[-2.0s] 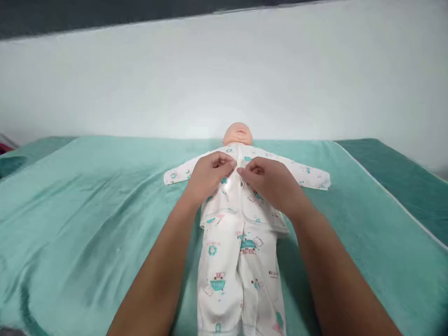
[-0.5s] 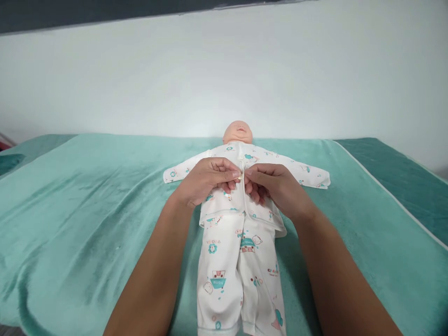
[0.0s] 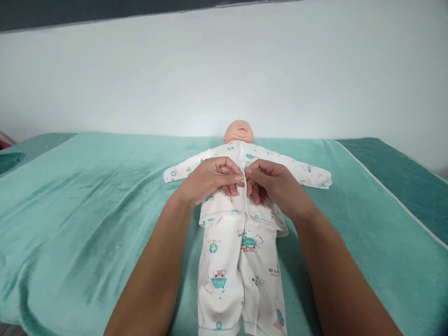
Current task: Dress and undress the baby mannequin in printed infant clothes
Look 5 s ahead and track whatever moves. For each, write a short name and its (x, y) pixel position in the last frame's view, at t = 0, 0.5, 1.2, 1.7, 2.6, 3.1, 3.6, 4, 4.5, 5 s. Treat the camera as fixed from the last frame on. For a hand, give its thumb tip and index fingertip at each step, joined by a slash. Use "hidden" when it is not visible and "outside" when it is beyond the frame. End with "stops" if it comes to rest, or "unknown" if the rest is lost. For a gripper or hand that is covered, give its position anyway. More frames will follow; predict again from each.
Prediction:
left hand: (247, 177)/(239, 177) (247, 182)/(238, 178) (236, 186)/(237, 177) (241, 188)/(237, 181) (230, 154)/(238, 149) (239, 151)/(247, 144) (238, 153)/(246, 146) (237, 157)/(244, 157) (235, 157)/(237, 156) (237, 158)/(242, 156)
right hand: (242, 166)/(253, 181) (241, 168)/(251, 181) (242, 166)/(251, 181) (242, 174)/(245, 175) (254, 163)/(246, 158) (242, 158)/(239, 147) (243, 152)/(234, 145) (245, 156)/(240, 143) (249, 163)/(243, 151) (249, 161)/(242, 163)

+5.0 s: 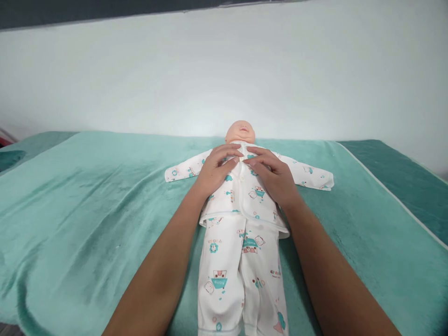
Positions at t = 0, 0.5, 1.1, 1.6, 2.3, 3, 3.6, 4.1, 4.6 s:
left hand: (238, 159)/(244, 157) (229, 153)/(235, 148) (175, 175)/(173, 162) (165, 172)/(165, 158) (174, 177)/(179, 160) (171, 175)/(180, 159) (180, 174)/(191, 167) (180, 213)/(192, 213) (220, 335)/(221, 296)
right hand: (251, 161)/(244, 164) (257, 156)/(249, 150) (310, 177)/(313, 170) (327, 174)/(326, 172) (253, 202)/(241, 191) (240, 218)/(229, 211) (237, 217)/(226, 223) (269, 252)/(261, 248) outside/(267, 332)

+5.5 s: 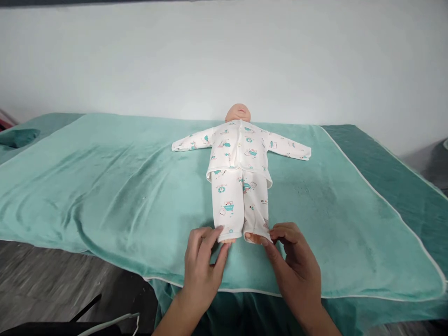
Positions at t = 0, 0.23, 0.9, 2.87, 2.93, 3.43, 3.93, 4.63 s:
cream patterned baby garment: hidden hidden hidden (233, 225) (237, 220) (241, 208) (347, 178) (344, 201)
left hand: (224, 241)/(224, 227) (244, 242)/(245, 228) (234, 237)/(239, 238) (229, 227)/(201, 208) (240, 223)/(212, 206) (248, 224)/(236, 197) (221, 210)/(224, 195) (231, 125)/(236, 120)
right hand: (267, 237)/(270, 239) (266, 241)/(264, 235) (264, 242)/(262, 243) (280, 220)/(241, 191) (281, 218)/(246, 187) (251, 206)/(254, 170) (362, 165)/(372, 150) (275, 139)/(278, 131)

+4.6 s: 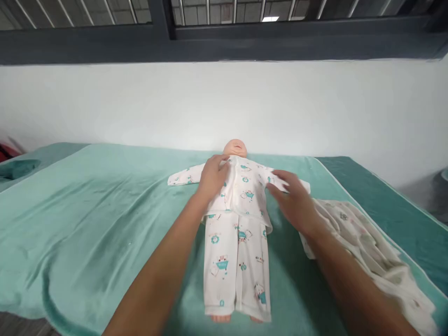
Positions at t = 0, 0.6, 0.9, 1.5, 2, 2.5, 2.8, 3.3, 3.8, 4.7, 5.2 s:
left hand: (226, 164)/(231, 159) (231, 161)/(241, 158) (231, 162)/(244, 160) (233, 172)/(238, 168) (232, 171)/(239, 168) (229, 172)/(242, 172) (229, 172)/(237, 171) (228, 174)/(238, 175) (237, 185)/(238, 186) stops
right hand: (270, 182)/(271, 172) (244, 162)/(240, 161) (243, 163)/(241, 156) (245, 173)/(239, 173) (243, 176)/(238, 173) (242, 176)/(237, 168) (243, 177)/(240, 171) (243, 179)/(244, 176) unknown

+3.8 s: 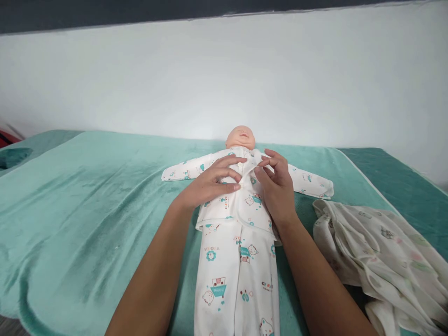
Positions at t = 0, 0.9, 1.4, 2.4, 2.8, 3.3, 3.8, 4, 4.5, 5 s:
white printed baby shirt: (242, 190) (240, 195) (240, 195) (279, 181) (275, 185) (278, 210) (279, 194) (277, 205) (280, 209) (205, 190)
left hand: (242, 187)/(243, 187) (241, 189)/(237, 189) (241, 187)/(239, 189) (209, 151)/(208, 155) (206, 155)/(205, 148) (216, 159)/(223, 153) (202, 160)/(208, 153) (205, 161)/(217, 154) (205, 162)/(214, 154) (200, 162)/(209, 155)

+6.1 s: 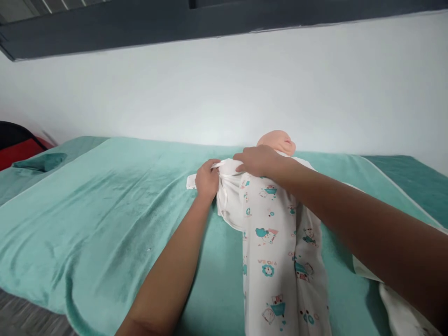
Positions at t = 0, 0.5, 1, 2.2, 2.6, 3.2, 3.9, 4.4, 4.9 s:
baby mannequin: (277, 145) (280, 145) (267, 149) hidden (259, 148) (246, 143) (250, 148) stops
white printed baby shirt: (230, 197) (232, 202) (227, 200) (320, 209) (318, 205) (312, 205) (320, 205) (316, 216) (316, 216)
white printed baby pants: (285, 257) (285, 257) (285, 257) (285, 257) (285, 257) (285, 257) (285, 257) (272, 252) (271, 255)
left hand: (213, 169)/(220, 162) (222, 174)/(223, 160) (208, 171)/(210, 168) unknown
right hand: (237, 168)/(241, 165) (238, 167)/(242, 164) (289, 163)/(281, 156) (307, 174)/(302, 170) (315, 175)/(306, 172) (322, 178)/(312, 173) (343, 176)/(346, 165) (297, 169)/(289, 162) (268, 181)/(269, 166)

